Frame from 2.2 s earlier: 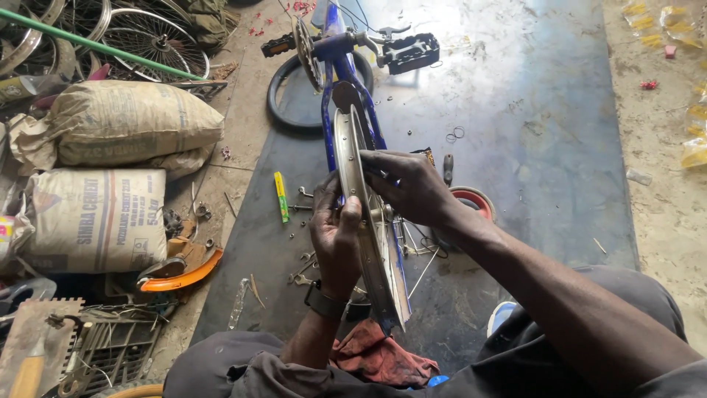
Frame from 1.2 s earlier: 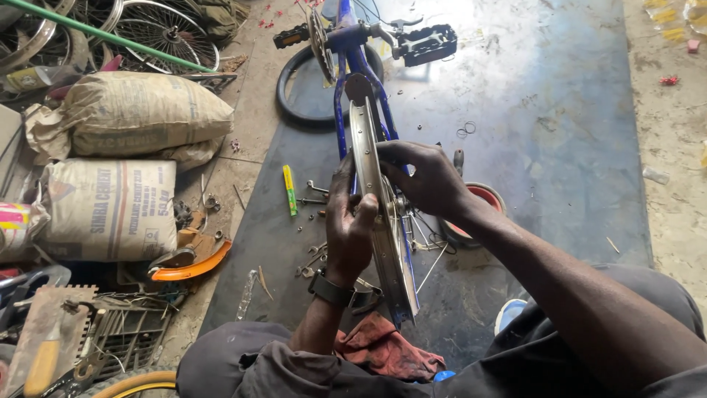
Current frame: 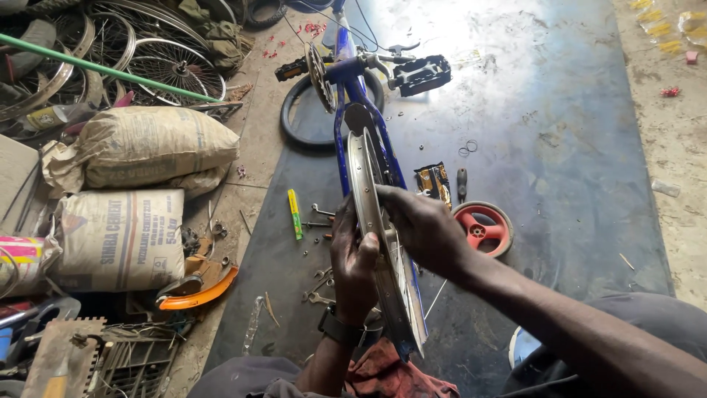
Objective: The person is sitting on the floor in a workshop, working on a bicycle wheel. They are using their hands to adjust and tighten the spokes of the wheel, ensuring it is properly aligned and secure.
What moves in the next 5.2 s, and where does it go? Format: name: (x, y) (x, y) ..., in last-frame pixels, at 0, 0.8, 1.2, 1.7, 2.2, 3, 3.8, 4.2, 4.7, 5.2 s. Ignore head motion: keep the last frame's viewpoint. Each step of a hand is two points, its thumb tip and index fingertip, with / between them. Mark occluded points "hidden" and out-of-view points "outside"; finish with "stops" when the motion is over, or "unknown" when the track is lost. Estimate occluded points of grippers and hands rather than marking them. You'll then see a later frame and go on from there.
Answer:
silver spoked bicycle wheel: (386, 238) (383, 241) (380, 237) (377, 244) (374, 251) (377, 273) (375, 271) (387, 261) (388, 256) (383, 249)
round metal spoke wrench: hidden hidden hidden hidden hidden hidden hidden hidden (396, 180) (428, 170)
left hand: (374, 233)/(363, 187) (377, 244)/(359, 186) (378, 238)/(354, 189) (375, 232)/(357, 190) (379, 246)/(364, 181) (359, 215)/(344, 180) (371, 239)/(348, 193) (373, 230)/(352, 191) (376, 238)/(360, 199) (380, 378)/(389, 351)
right hand: (388, 205)/(370, 191) (378, 203)/(364, 176) (385, 193)/(383, 192) (382, 192)/(379, 193) (373, 197)/(367, 172) (377, 189)/(385, 172) (380, 202)/(376, 191) (382, 195)/(371, 185) (407, 188)/(400, 175) (433, 167)/(438, 167)

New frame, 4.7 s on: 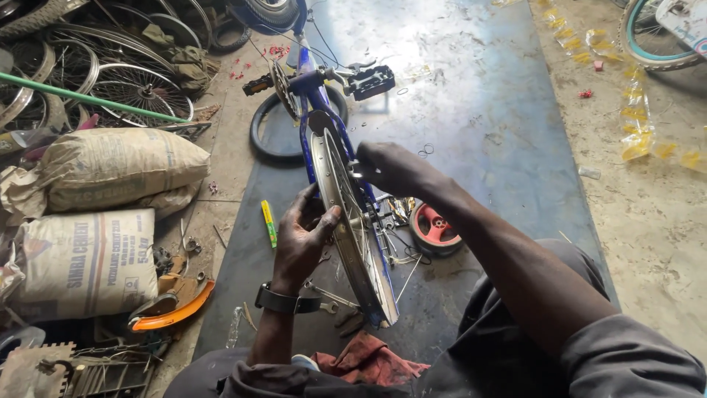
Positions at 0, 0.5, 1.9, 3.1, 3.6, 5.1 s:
silver spoked bicycle wheel: (352, 227) (350, 228) (346, 226) (327, 212) (341, 220) (322, 219)
round metal spoke wrench: (357, 169) (383, 158) (379, 154) hidden hidden hidden
left hand: (340, 210)/(326, 182) (355, 336)/(362, 316) (326, 232)/(331, 218) (324, 233)/(329, 215) (355, 305)/(350, 289) (331, 255)/(335, 243)
right hand: (366, 175)/(360, 165) (386, 155)/(390, 155) (382, 148)/(376, 143) (363, 184)/(363, 173) stops

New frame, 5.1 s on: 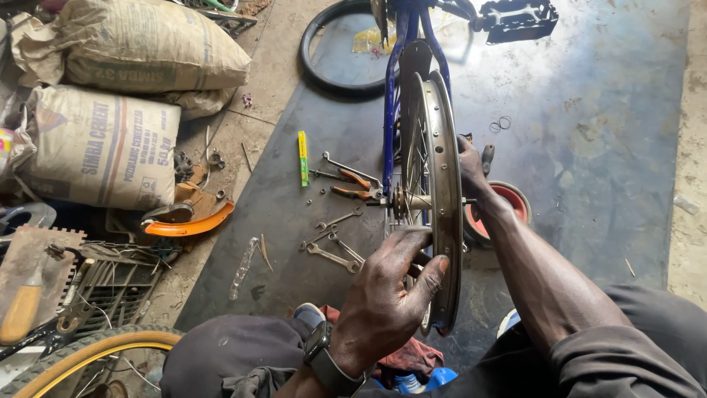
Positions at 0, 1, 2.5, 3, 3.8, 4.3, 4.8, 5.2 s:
silver spoked bicycle wheel: (435, 202) (435, 197) (457, 197) (472, 195) (478, 197) (471, 210) (445, 213) (480, 211)
left hand: (442, 259)/(442, 239) (447, 304)/(416, 306) (444, 211)/(438, 188) (455, 211)/(442, 183) (462, 219)/(427, 162) (455, 236)/(435, 258) (429, 319)/(431, 289) (446, 192)/(428, 149)
right hand: (436, 152)/(440, 139) (436, 143)/(439, 135) (435, 144)/(441, 134) (438, 143)/(442, 134) (438, 142)/(440, 133) (472, 88)/(462, 88) (440, 112)/(434, 90) (452, 136)/(444, 124)

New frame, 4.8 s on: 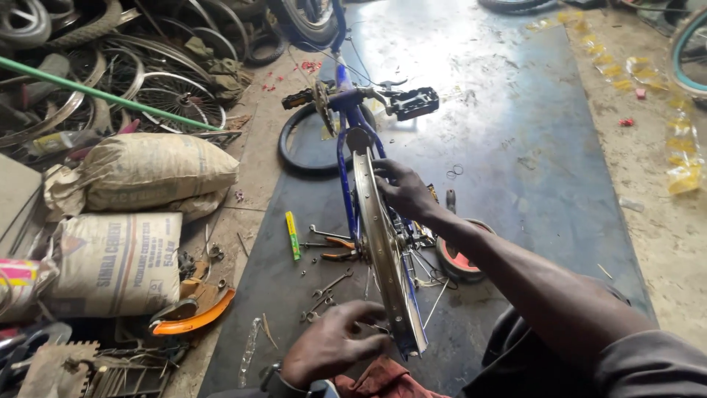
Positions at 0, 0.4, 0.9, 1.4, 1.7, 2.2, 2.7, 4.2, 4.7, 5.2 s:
silver spoked bicycle wheel: (387, 250) (404, 241) (398, 238) (389, 228) (391, 229) (390, 230) (384, 229) (393, 234) (393, 225) (391, 225)
round metal spoke wrench: hidden hidden hidden hidden hidden hidden hidden (423, 189) (414, 186) (408, 190)
left hand: (389, 336)/(392, 314) (370, 232)/(360, 206) (407, 239)/(386, 215) (411, 259)/(398, 240) (412, 258)/(399, 239) (409, 259)/(398, 234) (408, 259)/(397, 244) (413, 236)/(379, 194) (419, 279)/(385, 225) (419, 280)/(380, 226)
right hand: (374, 179)/(368, 164) (381, 194)/(373, 186) (392, 222)/(387, 215) (398, 194)/(391, 200) (399, 193)/(392, 199) (397, 200)/(394, 210) (397, 202)/(393, 204) (420, 189)/(411, 177) (421, 179)/(402, 180) (415, 183)/(402, 185)

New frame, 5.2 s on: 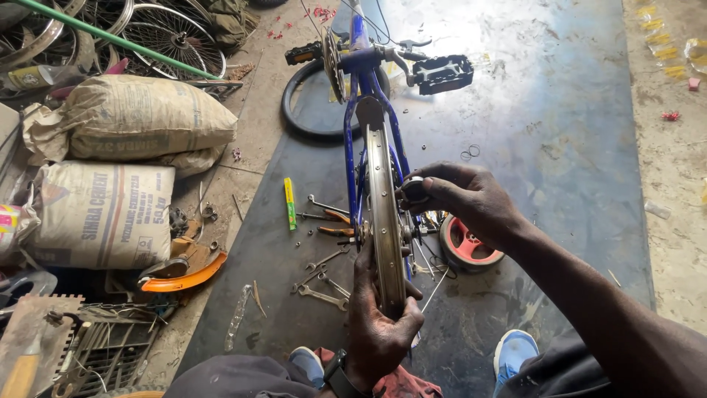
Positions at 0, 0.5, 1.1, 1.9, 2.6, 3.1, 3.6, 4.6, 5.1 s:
silver spoked bicycle wheel: (389, 232) (392, 235) (397, 236) (396, 236) (397, 235) (399, 237) (403, 238) (404, 240) (395, 240)
round metal spoke wrench: (414, 190) (419, 190) (434, 194) (428, 195) (426, 193) (417, 203) hidden hidden hidden
left hand: (413, 302)/(376, 233) (412, 290)/(371, 225) (414, 287)/(381, 220) (414, 284)/(385, 221) (415, 284)/(383, 220) (412, 285)/(388, 219) (415, 277)/(390, 219) (412, 277)/(389, 227) (410, 276)/(381, 222)
right hand: (423, 184)/(408, 183) (439, 183)/(410, 181) (440, 194)/(415, 184) (454, 194)/(411, 182) (441, 189)/(408, 176) (427, 206)/(404, 183) (402, 209)/(388, 195) (394, 229)/(380, 206) (391, 228)/(383, 211)

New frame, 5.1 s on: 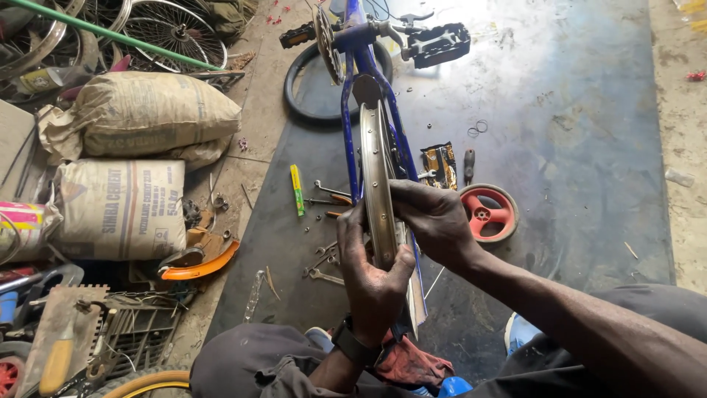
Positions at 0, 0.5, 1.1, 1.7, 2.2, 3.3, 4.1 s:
silver spoked bicycle wheel: (387, 216) (382, 222) (381, 225) (381, 221) (380, 222) (379, 225) (378, 229)
left hand: (402, 251)/(372, 198) (399, 250)/(369, 201) (400, 249)/(355, 194) (406, 242)/(380, 206) (404, 244)/(366, 203) (402, 262)/(370, 220) (399, 254)/(366, 215)
right hand: (385, 205)/(376, 188) (377, 206)/(369, 185) (381, 197)/(366, 190) (372, 208)/(351, 178) (378, 202)/(370, 184) (377, 206)/(376, 199) (396, 209)/(387, 201)

